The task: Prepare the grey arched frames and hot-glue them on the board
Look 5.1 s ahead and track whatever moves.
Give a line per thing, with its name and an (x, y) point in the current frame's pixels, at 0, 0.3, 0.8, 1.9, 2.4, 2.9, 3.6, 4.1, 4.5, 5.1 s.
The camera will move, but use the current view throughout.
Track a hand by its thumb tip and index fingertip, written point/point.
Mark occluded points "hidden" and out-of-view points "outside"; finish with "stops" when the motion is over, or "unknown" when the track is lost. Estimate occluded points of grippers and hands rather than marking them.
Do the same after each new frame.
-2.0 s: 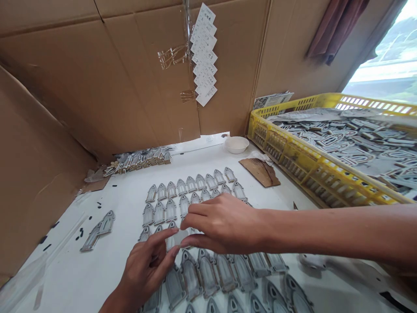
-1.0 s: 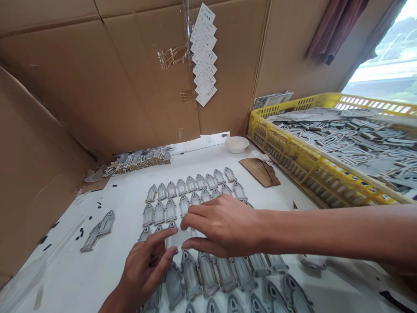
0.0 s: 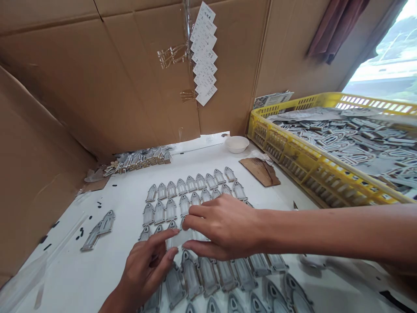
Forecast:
left hand: (171, 246)/(175, 233) (170, 246)/(175, 233) (170, 247)/(174, 234) (170, 241)/(173, 237) (175, 247)/(178, 251) (180, 242)/(182, 243) (186, 243)/(191, 232) (188, 245)/(191, 233) (188, 246)/(192, 235) (188, 247)/(192, 241)
right hand: (183, 248)/(187, 229) (184, 249)/(188, 228) (186, 251)/(186, 228) (186, 245)/(189, 231) (206, 257)/(208, 246) (209, 222)/(209, 224) (208, 226)/(206, 224) (208, 231)/(208, 228) (208, 232)/(208, 229) (208, 233)/(211, 230)

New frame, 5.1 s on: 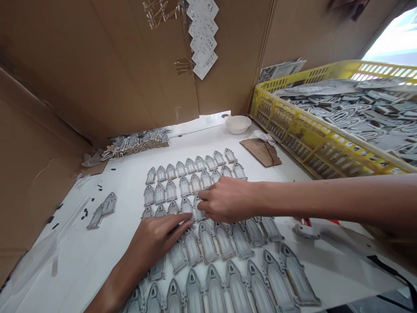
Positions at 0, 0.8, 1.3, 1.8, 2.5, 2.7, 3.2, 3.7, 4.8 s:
left hand: (188, 224)/(191, 218) (188, 224)/(193, 215) (186, 220)/(190, 216) (186, 222)/(189, 219) (185, 223)/(185, 221) (184, 223)/(185, 222) (184, 222)/(186, 220) (182, 221)/(183, 220) (184, 219)/(183, 218)
right hand: (207, 211)/(210, 208) (208, 211)/(210, 208) (207, 213)/(209, 209) (202, 216)/(206, 211) (200, 216)/(207, 214) (196, 217)/(203, 213) (197, 215)/(204, 212) (195, 220)/(201, 216) (209, 202)/(212, 209)

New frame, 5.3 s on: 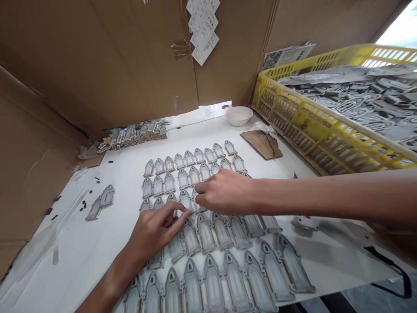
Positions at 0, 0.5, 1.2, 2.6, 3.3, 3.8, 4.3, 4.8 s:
right hand: (208, 196)/(210, 202) (204, 199)/(205, 203) (203, 203)/(193, 207) (201, 203)/(203, 205) (202, 203)/(206, 204) (204, 202)/(208, 203) (204, 200)/(204, 202) (203, 203)/(204, 202)

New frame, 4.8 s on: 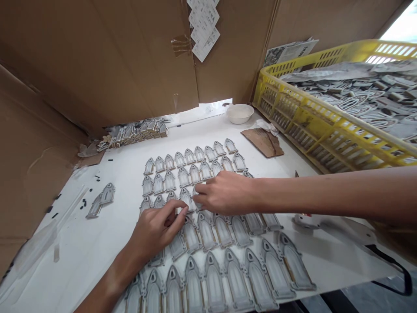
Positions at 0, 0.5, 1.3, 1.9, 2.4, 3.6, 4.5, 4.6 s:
left hand: (183, 210)/(186, 210) (183, 211)/(185, 211) (188, 212)/(193, 203) (191, 213)/(193, 206) (185, 209)/(188, 205) (184, 212)/(187, 208) stops
right hand: (203, 201)/(204, 201) (205, 202)/(210, 204) (205, 201)/(210, 205) (202, 204)/(209, 204) (205, 197)/(207, 201) (192, 204)/(188, 204) (198, 204)/(197, 204) (197, 204)/(197, 204)

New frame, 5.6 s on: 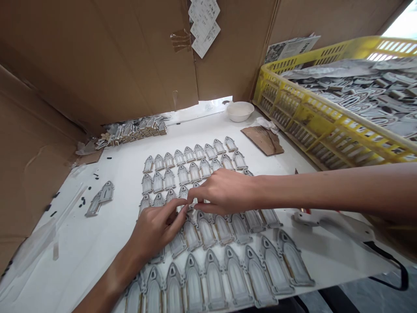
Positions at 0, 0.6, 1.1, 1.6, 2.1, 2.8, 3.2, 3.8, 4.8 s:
right hand: (198, 205)/(191, 201) (200, 206)/(194, 205) (207, 215)/(208, 207) (205, 209)/(209, 207) (198, 209)/(203, 205) (196, 205)/(202, 201) (192, 202)/(198, 197) (192, 204)/(190, 199) (192, 205)/(194, 201)

